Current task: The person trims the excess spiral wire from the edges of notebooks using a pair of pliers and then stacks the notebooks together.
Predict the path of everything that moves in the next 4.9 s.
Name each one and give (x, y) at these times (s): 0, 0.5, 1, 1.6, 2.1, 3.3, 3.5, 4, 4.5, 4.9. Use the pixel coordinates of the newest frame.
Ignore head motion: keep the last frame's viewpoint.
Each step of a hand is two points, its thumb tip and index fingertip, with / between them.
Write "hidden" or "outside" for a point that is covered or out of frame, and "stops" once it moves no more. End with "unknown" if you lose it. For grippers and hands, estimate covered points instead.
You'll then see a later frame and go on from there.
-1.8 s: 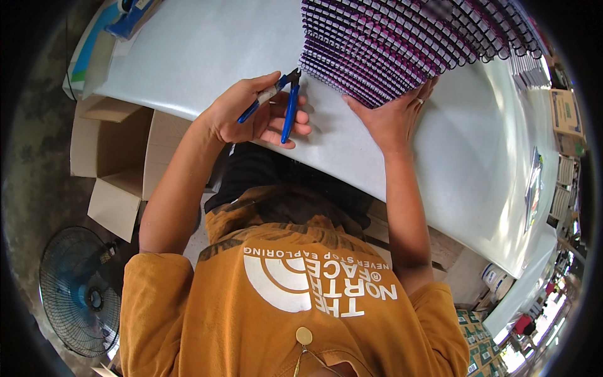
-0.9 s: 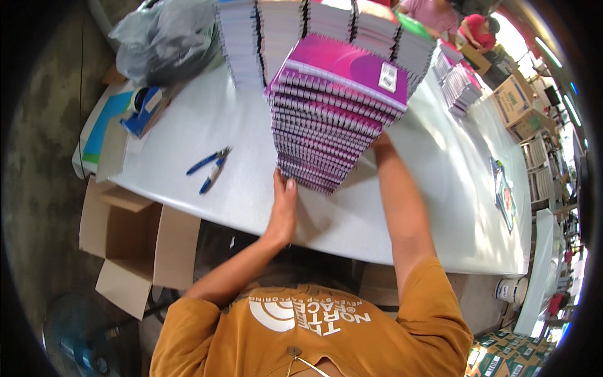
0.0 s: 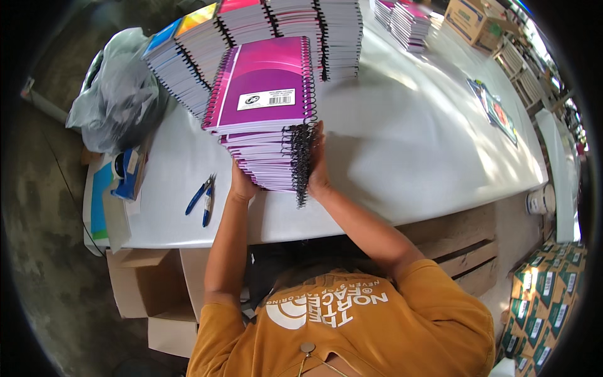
blue-handled pliers: (204, 196) (204, 196) (204, 196) (204, 196) (204, 196) (204, 196) (204, 196) (204, 196) (221, 222) (261, 223)
stack of purple spiral notebooks: (268, 113) (255, 117) (259, 110) (247, 103) (257, 110) (283, 110) (280, 112) (262, 123) stops
left hand: (237, 145)/(261, 138) (208, 138)/(239, 128) (185, 124)/(217, 101) (154, 131)/(200, 69) (177, 121)/(205, 85) (231, 147)/(263, 138) (225, 142)/(259, 136) (212, 174)/(191, 166) (233, 202)/(248, 196) (273, 201)/(292, 196)
right hand: (320, 133)/(314, 120) (329, 126)/(337, 101) (314, 136)/(330, 79) (281, 100)/(291, 34) (305, 30)/(271, 42) (341, 122)/(314, 117) (342, 135)/(319, 123) (382, 159)/(371, 110) (294, 339)/(267, 339) (267, 178)/(258, 166)

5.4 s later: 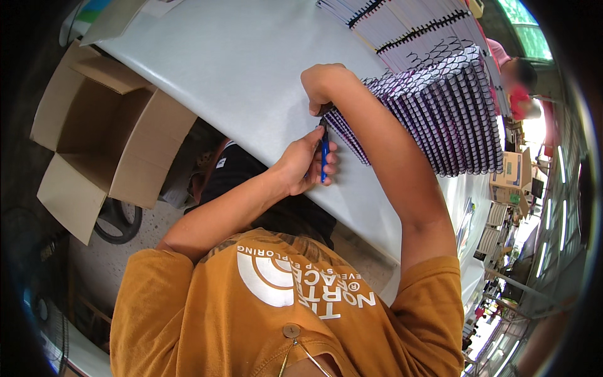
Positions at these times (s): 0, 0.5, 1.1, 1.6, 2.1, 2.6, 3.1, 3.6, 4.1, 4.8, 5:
blue-handled pliers: (324, 149) (322, 147) (327, 149) (331, 145) (334, 148) (339, 144) (336, 148) (347, 151) (357, 145) (359, 155) (371, 145)
left hand: (317, 129)/(338, 147) (320, 126)/(334, 150) (325, 125)/(336, 151) (328, 120)/(340, 147) (331, 121)/(344, 151) (336, 119)/(348, 148) (335, 122)/(347, 151) (342, 119)/(355, 150) (347, 111)/(361, 144) (351, 123)/(364, 154) (363, 114)/(377, 146)
right hand: (320, 111)/(324, 101) (329, 104)/(325, 103) (333, 103)/(328, 99) (339, 101)/(332, 98) (340, 101)/(332, 98) (351, 101)/(343, 95) (349, 96)/(342, 90) (355, 94)/(348, 89) (363, 92)/(351, 84) (362, 80)/(354, 73) (385, 100)/(374, 83)

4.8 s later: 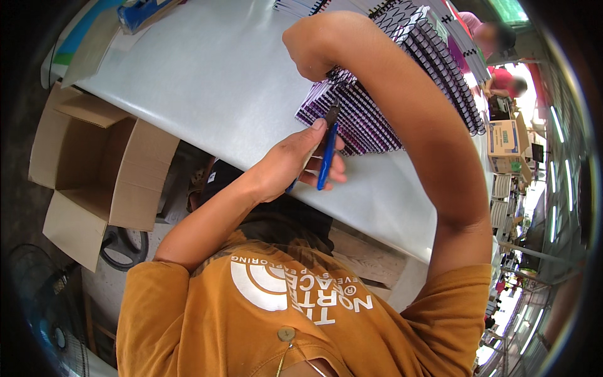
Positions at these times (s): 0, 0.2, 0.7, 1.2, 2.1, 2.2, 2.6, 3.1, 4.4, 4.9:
blue-handled pliers: (325, 146) (336, 134) (339, 137) (340, 134) (348, 127) (346, 129) (353, 126) (355, 130) (364, 126) (374, 118)
bunch of black wire offcuts: hidden hidden (350, 68) (353, 62) (362, 59) (361, 58) (368, 50) hidden (374, 55) (387, 45)
left hand: (319, 117)/(340, 145) (330, 105)/(353, 135) (330, 104)/(354, 139) (331, 103)/(356, 141) (339, 93)/(367, 129) (336, 95)/(365, 133) (344, 92)/(374, 129) (349, 96)/(371, 136) (361, 87)/(386, 128) (370, 80)/(394, 121)
right hand: (326, 72)/(318, 67) (352, 87)/(340, 72) (344, 73)/(335, 64) (347, 61)/(338, 54) (363, 64)/(355, 55) (362, 59)/(353, 51) (382, 71)/(373, 60) (370, 75)/(356, 59) (376, 60)/(359, 46) (386, 50)/(383, 40)

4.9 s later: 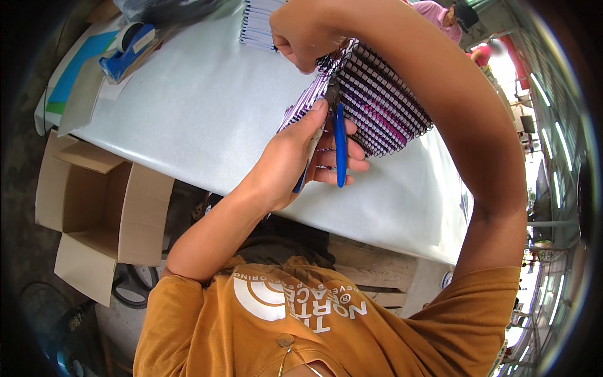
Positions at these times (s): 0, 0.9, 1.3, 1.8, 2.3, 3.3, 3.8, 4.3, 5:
blue-handled pliers: (330, 132) (330, 130) (335, 121) (332, 120) (335, 120) (359, 112) (340, 118) (193, 111) (193, 111)
bunch of black wire offcuts: (327, 62) hidden hidden hidden hidden (299, 29) (314, 6) (320, 179) (213, 164)
left hand: (316, 99)/(351, 130) (312, 94)/(348, 130) (315, 76)/(364, 115) (304, 81)/(352, 118) (298, 78)/(353, 121) (323, 66)/(381, 108) (308, 76)/(358, 116) (251, 97)/(245, 78) (206, 142)/(231, 133)
right hand: (325, 68)/(324, 58) (306, 64)/(304, 54) (301, 55)/(307, 47) (302, 52)/(307, 45) (296, 42)/(302, 38) (274, 15)/(280, 19) outside (313, 164)/(318, 161) (207, 171)/(215, 174)

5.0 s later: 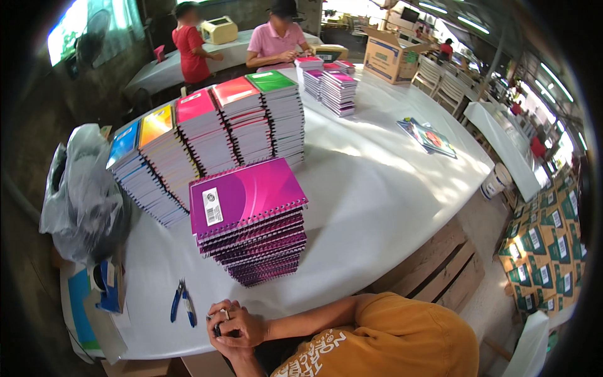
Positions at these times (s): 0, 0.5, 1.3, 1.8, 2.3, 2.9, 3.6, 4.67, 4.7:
blue-handled pliers: (183, 300) (183, 300) (183, 300) (183, 300) (183, 300) (195, 300) (233, 288) (219, 275) (221, 275)
bunch of black wire offcuts: (222, 330) (217, 319) hidden hidden hidden hidden hidden hidden hidden
translucent gray plastic bag: (83, 196) (83, 196) (83, 196) (71, 216) (80, 252) stops
left hand: (206, 318)/(215, 301) (201, 317)/(202, 307) (35, 245)/(51, 261) (39, 247)/(45, 253) (110, 266)/(94, 259) (196, 311)/(207, 279) (202, 291)/(248, 265) (230, 284)/(221, 276) (230, 283)/(219, 275)
right hand: (221, 339)/(229, 336) (227, 322)/(223, 289) (219, 310)/(211, 293) (214, 321)/(207, 313) (231, 328)/(222, 326) (232, 232)/(228, 217) (236, 233)/(234, 219) (237, 242)/(233, 220) (237, 242)/(232, 219)

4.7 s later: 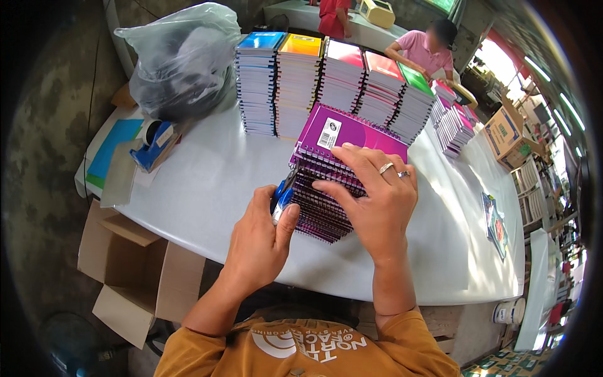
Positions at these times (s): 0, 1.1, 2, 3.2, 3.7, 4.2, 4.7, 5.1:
blue-handled pliers: (285, 193) (279, 212) (283, 221) (283, 221) (279, 230) (277, 232) stops
left hand: (294, 204)/(280, 193) (259, 196)/(306, 211) (267, 200)/(309, 215) (294, 223)/(287, 216) (270, 215)/(302, 231) (271, 215)/(299, 229) (277, 221)/(298, 233) (277, 224)/(299, 233)
right hand: (329, 174)/(341, 152) (333, 182)/(339, 151) (338, 190)/(339, 146) (335, 205)/(338, 143) (337, 207)/(338, 142) (338, 206)/(337, 142) stops

